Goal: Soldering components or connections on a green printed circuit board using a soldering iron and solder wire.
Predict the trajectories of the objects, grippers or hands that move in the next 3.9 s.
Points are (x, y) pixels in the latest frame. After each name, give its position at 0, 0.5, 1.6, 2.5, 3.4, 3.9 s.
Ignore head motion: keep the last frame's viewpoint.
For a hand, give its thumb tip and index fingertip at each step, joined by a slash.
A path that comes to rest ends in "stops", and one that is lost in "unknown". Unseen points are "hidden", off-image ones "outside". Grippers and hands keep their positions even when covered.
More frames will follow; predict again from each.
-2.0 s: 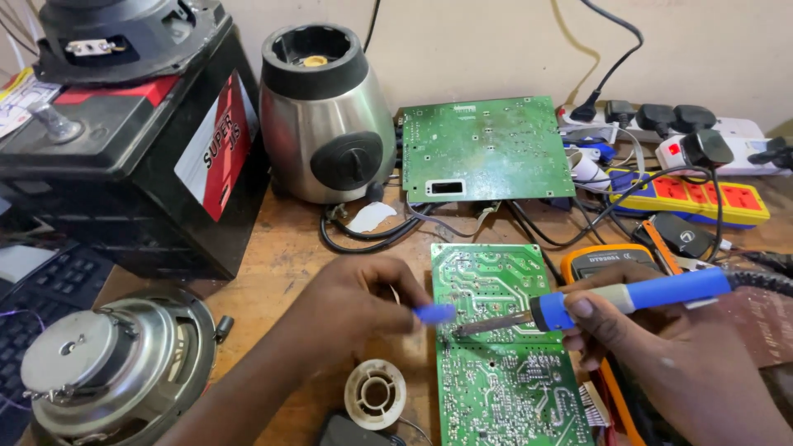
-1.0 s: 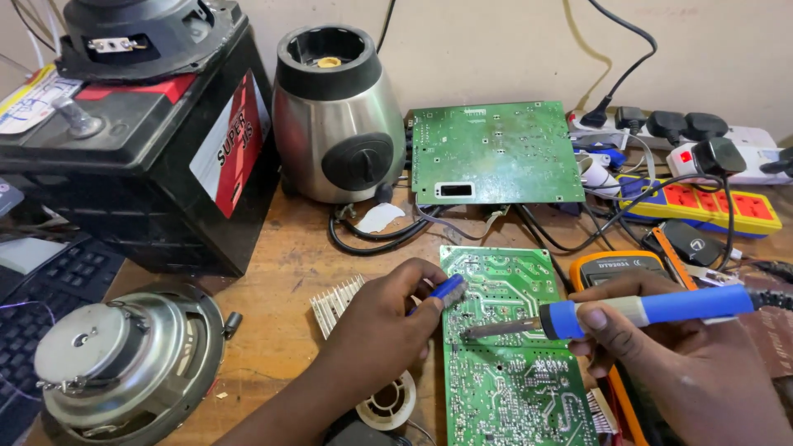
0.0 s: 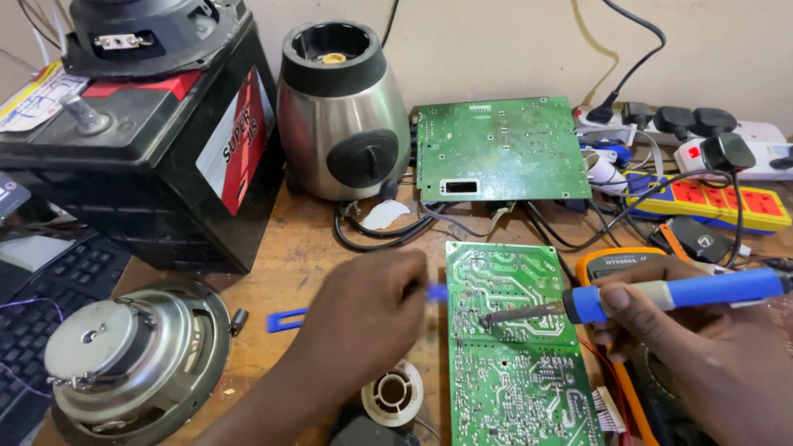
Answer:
blue soldering iron: (632, 300) (634, 303) (618, 321) (647, 291) (651, 306) (659, 313)
small blue brush: (359, 307) (418, 303) (416, 309) (396, 328) (425, 323) (427, 316)
green circuit board with silver traces: (517, 349) (503, 343) (515, 345) (501, 339) (524, 352) (523, 355)
left hand: (414, 293)/(411, 312) (427, 285)/(434, 293) (444, 327)/(449, 300) (459, 319)/(459, 333) (444, 308)/(458, 303) (451, 305)/(459, 303)
right hand: (611, 281)/(599, 287) (613, 291)/(598, 288) (588, 321)/(585, 300) (625, 277)/(611, 288) (628, 288)/(619, 301) (639, 286)/(637, 320)

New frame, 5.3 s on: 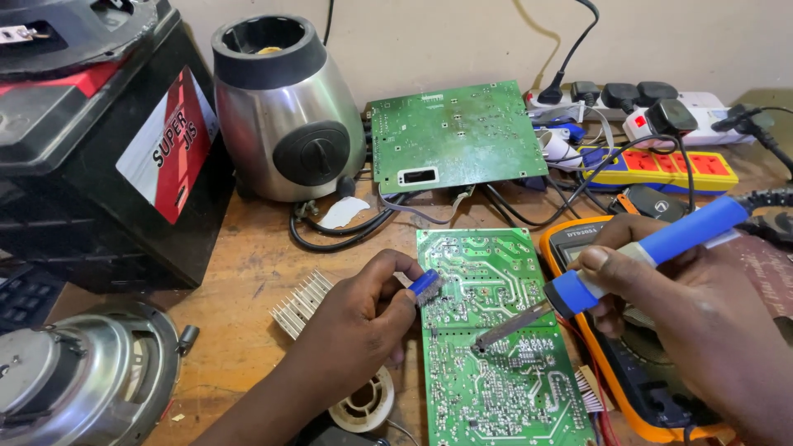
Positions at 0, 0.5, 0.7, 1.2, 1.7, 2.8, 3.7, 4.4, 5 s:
blue soldering iron: (613, 273) (618, 281) (619, 283) (619, 279) (626, 260) (615, 282) (613, 274) (609, 275) (626, 265)
small blue brush: (390, 307) (391, 308) (391, 308) (390, 302) (378, 392) (396, 310) (386, 315) (382, 375) (336, 336)
left hand: (413, 294)/(423, 289) (411, 294)/(424, 290) (411, 293)/(424, 290) (413, 286)/(426, 268) (448, 395)/(446, 408) (416, 294)/(422, 297) (414, 297)/(421, 296) (456, 379)/(471, 379) (412, 325)/(410, 336)
right hand: (583, 247)/(592, 290) (582, 265)/(586, 283) (579, 268)/(585, 288) (579, 259)/(587, 281) (590, 239)/(603, 274) (581, 260)/(581, 286) (581, 251)/(580, 282) (575, 254)/(579, 284) (597, 244)/(600, 276)

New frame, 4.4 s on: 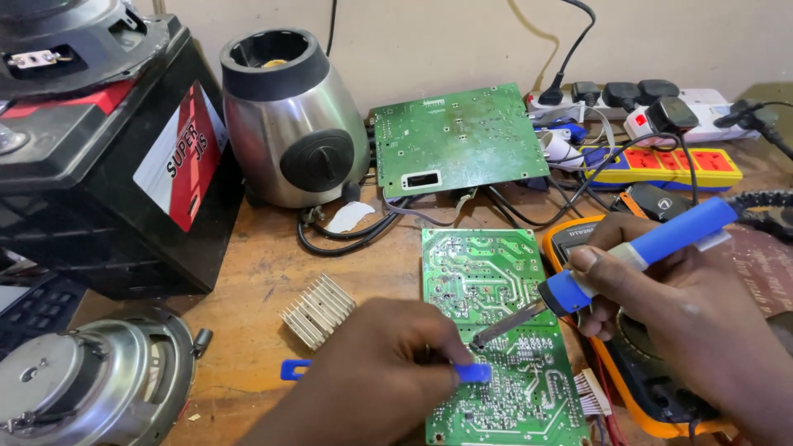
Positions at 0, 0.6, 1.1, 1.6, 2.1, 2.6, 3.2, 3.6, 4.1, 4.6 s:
blue soldering iron: (607, 270) (624, 261) (607, 272) (605, 277) (613, 268) (619, 264) (606, 282) (611, 293) (624, 300) (614, 288)
small blue brush: (387, 372) (342, 334) (387, 320) (389, 324) (370, 327) (377, 334) (389, 327) (393, 327) (388, 340) (385, 341)
left hand: (458, 374)/(473, 374) (414, 322)/(413, 334) (431, 304)/(429, 297) (429, 315)/(422, 309) (433, 332)/(454, 336) (439, 329)/(450, 330) (429, 324)/(421, 293) (427, 328)/(414, 294) (424, 336)/(423, 325) (424, 335)/(425, 323)
right hand: (572, 251)/(578, 280) (595, 241)/(599, 272) (575, 249)/(572, 280) (568, 264)/(569, 283) (578, 247)/(588, 278) (584, 246)/(595, 275) (577, 262)/(574, 283) (573, 280)/(569, 295) (585, 289)/(578, 311) (580, 267)/(578, 292)

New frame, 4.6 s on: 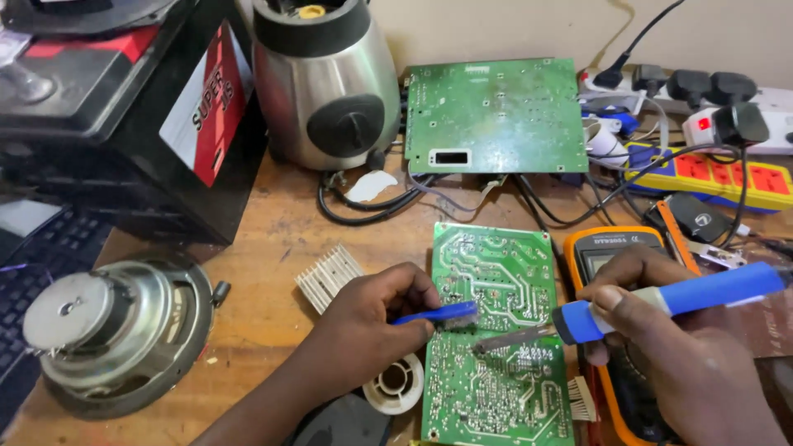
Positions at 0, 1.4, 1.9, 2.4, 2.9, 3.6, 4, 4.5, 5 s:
blue soldering iron: (628, 311) (628, 309) (623, 311) (638, 303) (638, 298) (629, 302) (629, 306) (627, 310) (648, 301)
small blue brush: (394, 323) (397, 320) (399, 320) (397, 349) (374, 322) (394, 325) (396, 324) (397, 317) (376, 327)
green circuit board with silver traces: (496, 332) (496, 332) (496, 332) (497, 330) (485, 317) (498, 329) stops
left hand: (431, 323)/(434, 312) (430, 323)/(435, 311) (437, 325)/(436, 312) (447, 366)/(453, 366) (409, 339)/(411, 347) (438, 334)/(431, 311) (436, 331)/(427, 310) (431, 307)/(426, 310) (441, 337)/(448, 346)
right hand: (598, 284)/(591, 306) (611, 275)/(594, 312) (592, 280)/(595, 327) (612, 272)/(612, 302) (618, 266)/(613, 297) (610, 270)/(590, 300) (610, 275)/(591, 304) (602, 280)/(599, 316) (627, 268)/(622, 296)

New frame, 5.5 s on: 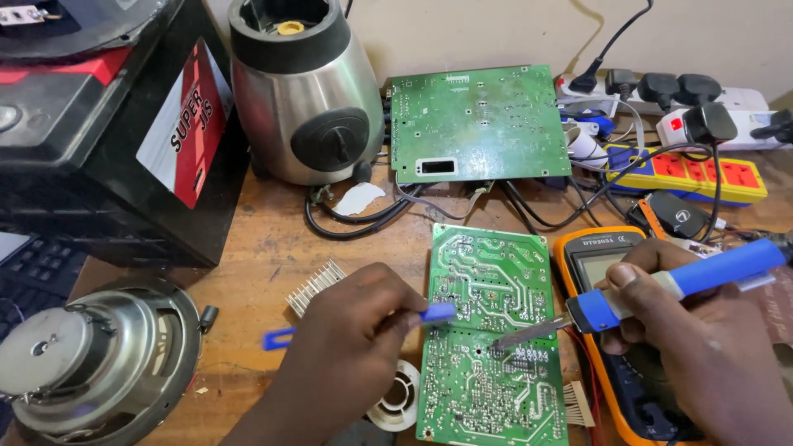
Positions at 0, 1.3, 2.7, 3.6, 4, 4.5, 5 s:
blue soldering iron: (639, 296) (622, 299) (610, 300) (610, 299) (624, 294) (606, 302) (608, 302)
small blue brush: (361, 327) (390, 358) (388, 319) (383, 340) (370, 329) (391, 320) (392, 320)
left hand: (413, 318)/(424, 315) (440, 370)/(459, 370) (421, 320)/(435, 294) (429, 348)/(441, 343) (418, 337)/(439, 343) (416, 320)/(436, 296) (423, 320)/(437, 294)
right hand: (617, 263)/(614, 290) (597, 275)/(600, 307) (596, 273)/(584, 301) (585, 277)/(583, 301) (604, 266)/(605, 303) (585, 280)/(573, 297) (592, 278)/(575, 297)

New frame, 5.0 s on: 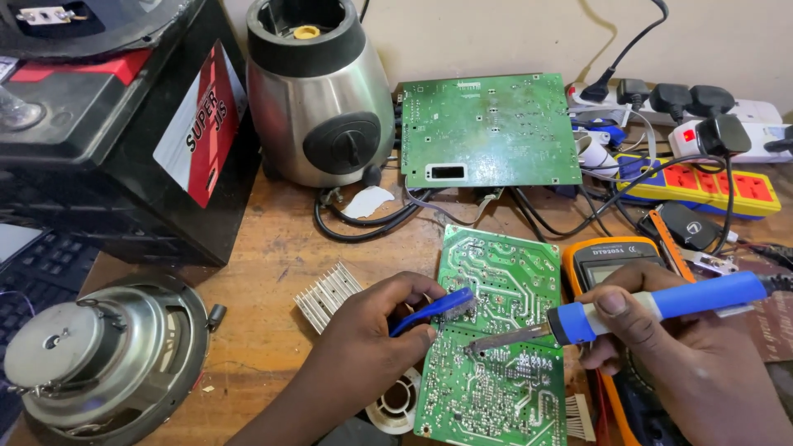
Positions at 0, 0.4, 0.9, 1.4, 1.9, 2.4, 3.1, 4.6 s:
small blue brush: (400, 326) (398, 326) (399, 325) (400, 324) (388, 318) (384, 345) (397, 325) (363, 316)
left hand: (431, 327)/(445, 301) (430, 328)/(445, 300) (430, 328)/(445, 300) (432, 328)/(445, 301) (419, 304)/(434, 302) (438, 359)/(454, 358) (427, 317)/(442, 291) (411, 324)/(428, 323)
right hand: (603, 289)/(585, 307) (595, 311)/(584, 323) (594, 292)/(577, 308) (593, 294)/(579, 307) (592, 294)/(580, 309) (610, 279)/(605, 309) (597, 291)/(577, 309) (612, 279)/(608, 308)

